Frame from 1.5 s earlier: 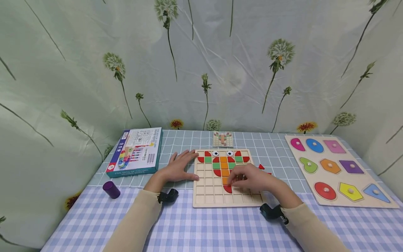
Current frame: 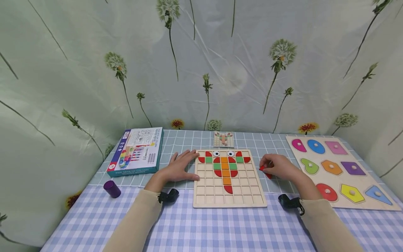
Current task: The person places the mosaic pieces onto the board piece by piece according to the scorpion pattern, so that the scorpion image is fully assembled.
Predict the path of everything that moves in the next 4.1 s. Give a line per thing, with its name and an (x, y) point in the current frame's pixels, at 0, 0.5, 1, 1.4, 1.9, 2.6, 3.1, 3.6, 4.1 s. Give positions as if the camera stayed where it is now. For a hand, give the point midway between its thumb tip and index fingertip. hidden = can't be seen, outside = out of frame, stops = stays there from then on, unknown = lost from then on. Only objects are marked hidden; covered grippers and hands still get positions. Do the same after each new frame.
small red triangle mosaic piece: (262, 168) (252, 171) (241, 182) (238, 186) (236, 189) stops
right hand: (260, 171) (250, 171) (239, 181) (236, 185) (234, 190) (235, 188) (245, 175) (258, 173) (265, 177)

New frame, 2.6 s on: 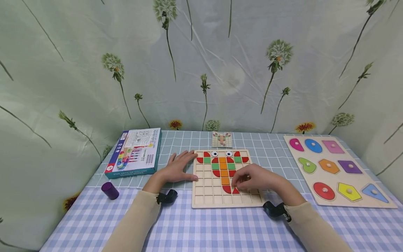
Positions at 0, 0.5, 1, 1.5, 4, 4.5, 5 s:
small red triangle mosaic piece: (267, 176) (267, 176) (267, 176) (267, 175) (240, 193) (236, 197) (237, 198)
right hand: (234, 188) (244, 175) (256, 172) (263, 177) (237, 194) (233, 200) (236, 199)

